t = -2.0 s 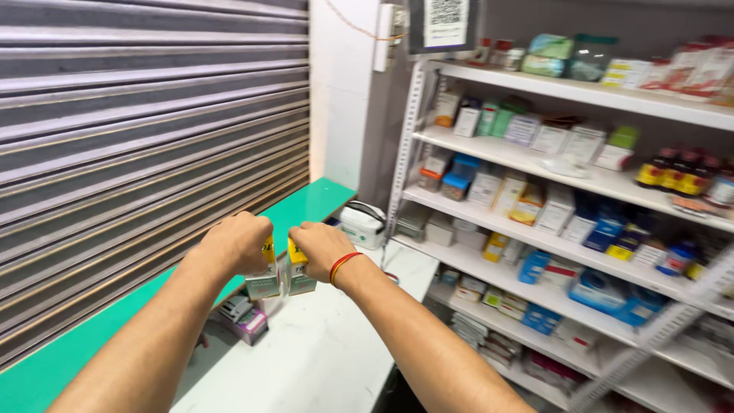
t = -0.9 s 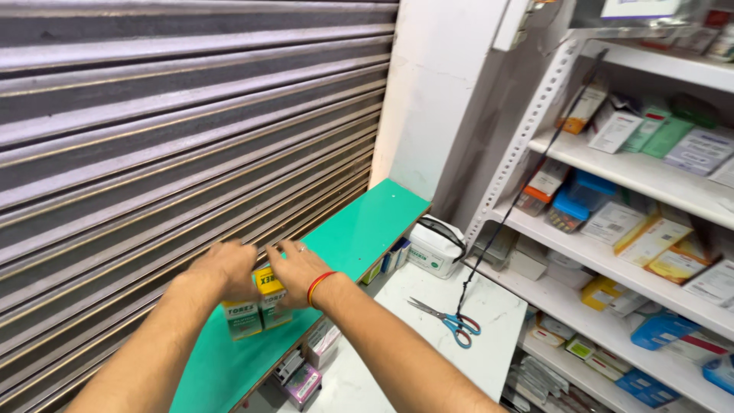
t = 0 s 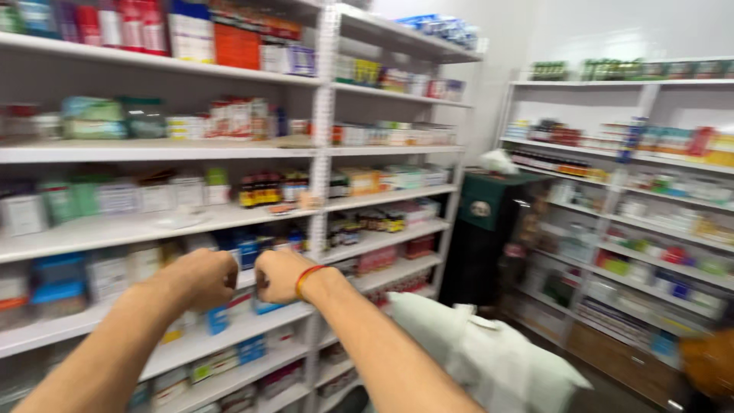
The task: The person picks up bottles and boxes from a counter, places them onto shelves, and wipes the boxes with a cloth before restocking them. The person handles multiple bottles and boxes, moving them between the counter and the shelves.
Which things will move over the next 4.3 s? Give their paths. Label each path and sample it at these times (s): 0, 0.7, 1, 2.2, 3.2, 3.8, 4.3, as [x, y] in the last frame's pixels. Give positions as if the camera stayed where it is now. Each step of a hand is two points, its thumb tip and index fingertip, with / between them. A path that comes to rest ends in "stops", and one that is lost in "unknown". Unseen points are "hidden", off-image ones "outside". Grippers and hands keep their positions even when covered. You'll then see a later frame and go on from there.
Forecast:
left hand: [226, 294]/[230, 288] [668, 376]/[675, 378] outside unknown
right hand: [266, 296]/[263, 289] [730, 408]/[724, 400] outside unknown

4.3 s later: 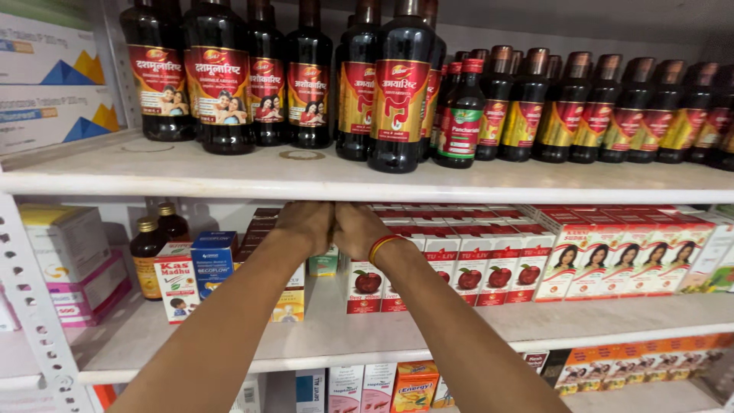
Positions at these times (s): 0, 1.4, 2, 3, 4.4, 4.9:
yellow and green Torex box: [323, 256] [384, 365] hidden hidden hidden hidden
left hand: [322, 240]/[325, 217] [375, 380]/[393, 329] unknown
right hand: [340, 229]/[338, 218] [404, 374]/[395, 303] unknown

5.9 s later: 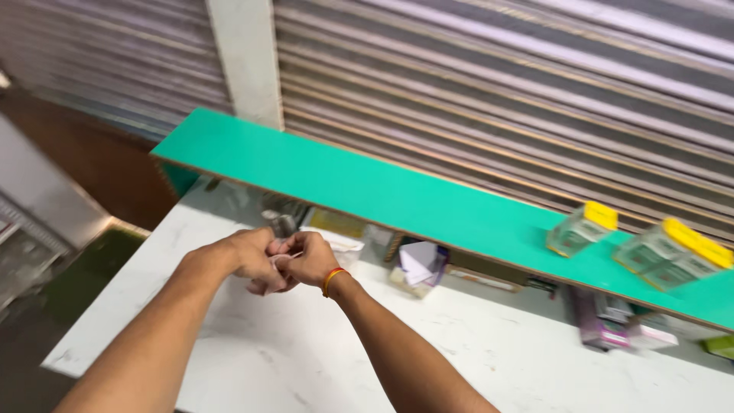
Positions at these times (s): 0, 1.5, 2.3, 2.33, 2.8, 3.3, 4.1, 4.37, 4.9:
yellow and green Torex box: [580, 229] [568, 226] [579, 231] [580, 231] [581, 222] [582, 220] [600, 231] [597, 250] [586, 260]
pink cloth: [273, 273] [513, 249] [501, 259] [500, 258] [501, 258] [495, 250] [498, 246] [490, 257] [487, 267]
left hand: [270, 292]/[269, 275] [590, 208]/[586, 200] [565, 217]/[559, 206] [564, 216]/[557, 206] [564, 210]/[553, 203] [562, 205]/[554, 197] [564, 195]/[555, 197] [565, 227]/[552, 216] [549, 237]/[546, 222]
right hand: [275, 260]/[281, 257] [551, 225]/[570, 210] [554, 226]/[568, 209] [554, 226]/[568, 209] [554, 228]/[570, 213] [551, 228]/[568, 210] [559, 235]/[580, 212] [573, 258]/[582, 229] [564, 273]/[569, 245]

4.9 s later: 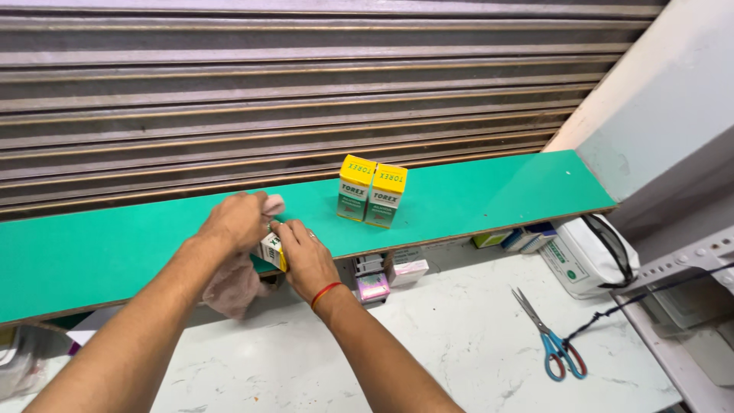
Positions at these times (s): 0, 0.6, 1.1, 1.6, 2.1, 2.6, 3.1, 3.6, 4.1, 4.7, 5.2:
yellow and green Torex box: [354, 188] [354, 188] [354, 188] [354, 188] [354, 188] [354, 188] [354, 188] [317, 194] [305, 223] [303, 227] [296, 210]
yellow and green Torex box: [272, 250] [268, 243] [274, 219] [288, 227] [244, 202] [180, 205] stops
pink cloth: [235, 281] [239, 284] [271, 282] [265, 289] [271, 283] [295, 303] [289, 297] [280, 244] [276, 262] [280, 271] [275, 269]
left hand: [265, 225]/[266, 206] [252, 220]/[247, 193] [256, 238]/[243, 215] [273, 213]/[270, 197] [230, 238]/[226, 221] [271, 262]/[273, 256] [269, 261]/[276, 242] [282, 188]/[279, 166] [293, 199]/[303, 176] [297, 208]/[306, 184] [283, 202]/[282, 176]
right hand: [291, 261]/[275, 230] [290, 259]/[275, 226] [277, 241]/[292, 218] [280, 220]/[274, 233] [243, 202]/[260, 174] [182, 213]/[188, 173] [287, 202]/[281, 156] [328, 205]/[318, 168] [282, 222]/[299, 186] [283, 222]/[300, 191] [284, 228]/[300, 197]

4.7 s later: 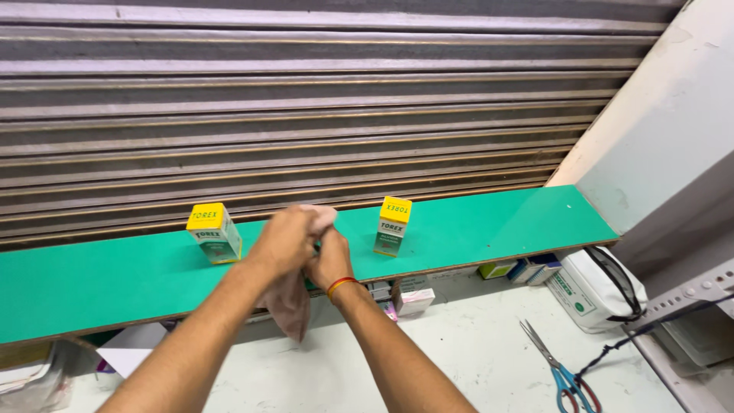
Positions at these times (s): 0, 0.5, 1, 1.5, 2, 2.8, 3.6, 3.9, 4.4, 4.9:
yellow and green Torex box: [313, 252] [307, 237] [300, 237] [300, 253] [316, 268] [307, 270] [277, 217] [251, 230] [256, 225] [256, 225]
pink cloth: [291, 293] [286, 292] [299, 287] [269, 278] [290, 305] [296, 307] [322, 316] [328, 328] [341, 298] [373, 258]
left hand: [308, 235]/[317, 214] [296, 230]/[296, 208] [275, 238]/[263, 243] [280, 197]/[281, 210] [305, 243]/[307, 230] [310, 254]/[304, 229] [312, 287]/[317, 269] [328, 293]/[335, 273] [336, 264]/[343, 255] [389, 198]/[396, 181]
right hand: [295, 249]/[311, 221] [295, 254]/[311, 226] [299, 248]/[315, 219] [306, 266]/[295, 234] [329, 285]/[313, 263] [320, 277]/[305, 248] [273, 230]/[278, 195] [248, 243]/[249, 200] [314, 206]/[319, 178] [393, 222]/[401, 187]

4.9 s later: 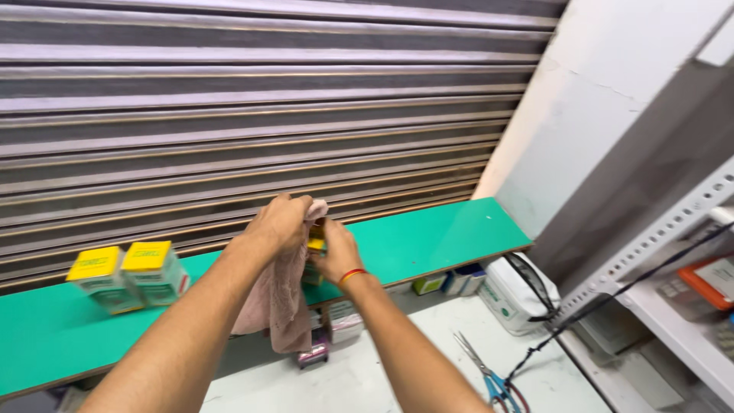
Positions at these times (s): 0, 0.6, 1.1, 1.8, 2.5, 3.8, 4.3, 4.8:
yellow and green Torex box: [157, 273] [157, 273] [157, 273] [157, 273] [157, 273] [157, 273] [174, 281] [174, 295]
yellow and green Torex box: [315, 249] [329, 242] [325, 256] [307, 255] [305, 267] [231, 269] [204, 267] [199, 287]
pink cloth: [279, 293] [294, 297] [302, 303] [278, 281] [279, 307] [248, 390] stops
left hand: [302, 227]/[309, 210] [319, 234]/[323, 217] [314, 241]/[324, 224] [290, 211]/[280, 205] [287, 248]/[284, 231] [195, 303]/[196, 283] [161, 265]/[174, 241] [159, 296]/[167, 274]
right hand: [308, 251]/[313, 216] [317, 250]/[333, 216] [316, 254]/[327, 225] [309, 267]/[303, 238] [322, 282]/[304, 260] [231, 276]/[233, 239] [224, 265]/[209, 240] [223, 279]/[206, 255]

